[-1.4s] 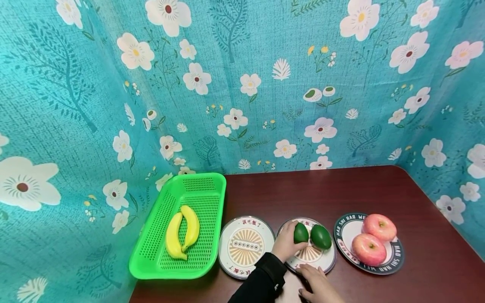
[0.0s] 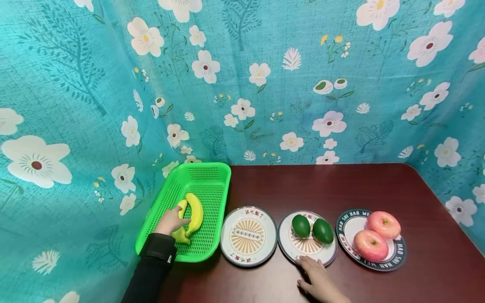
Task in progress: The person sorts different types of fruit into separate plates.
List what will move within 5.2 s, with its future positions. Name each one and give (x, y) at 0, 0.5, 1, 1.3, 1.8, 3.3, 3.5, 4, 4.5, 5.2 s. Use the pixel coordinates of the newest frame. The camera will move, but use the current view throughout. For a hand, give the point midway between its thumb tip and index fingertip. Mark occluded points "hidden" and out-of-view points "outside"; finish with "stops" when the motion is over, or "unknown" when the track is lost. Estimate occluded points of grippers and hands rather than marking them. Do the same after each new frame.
yellow banana: (177, 221) (176, 219) (175, 220) (172, 219) (173, 204) (235, 227) (235, 227) (235, 228) stops
left hand: (186, 215) (188, 236) (183, 242) (180, 239) (182, 224) (245, 250) (245, 249) (244, 247) (239, 223) (192, 205)
right hand: (298, 274) (299, 273) (298, 273) (298, 274) (298, 273) (259, 280) stops

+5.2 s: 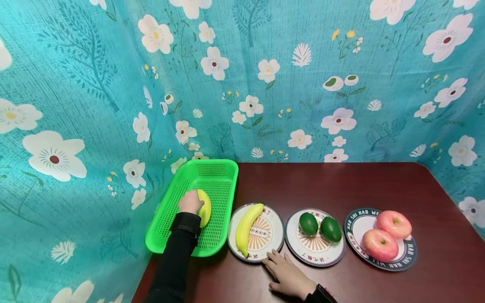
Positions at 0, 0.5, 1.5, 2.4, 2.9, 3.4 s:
yellow banana: (206, 208) (206, 202) (207, 191) (272, 207) (271, 225) (270, 227)

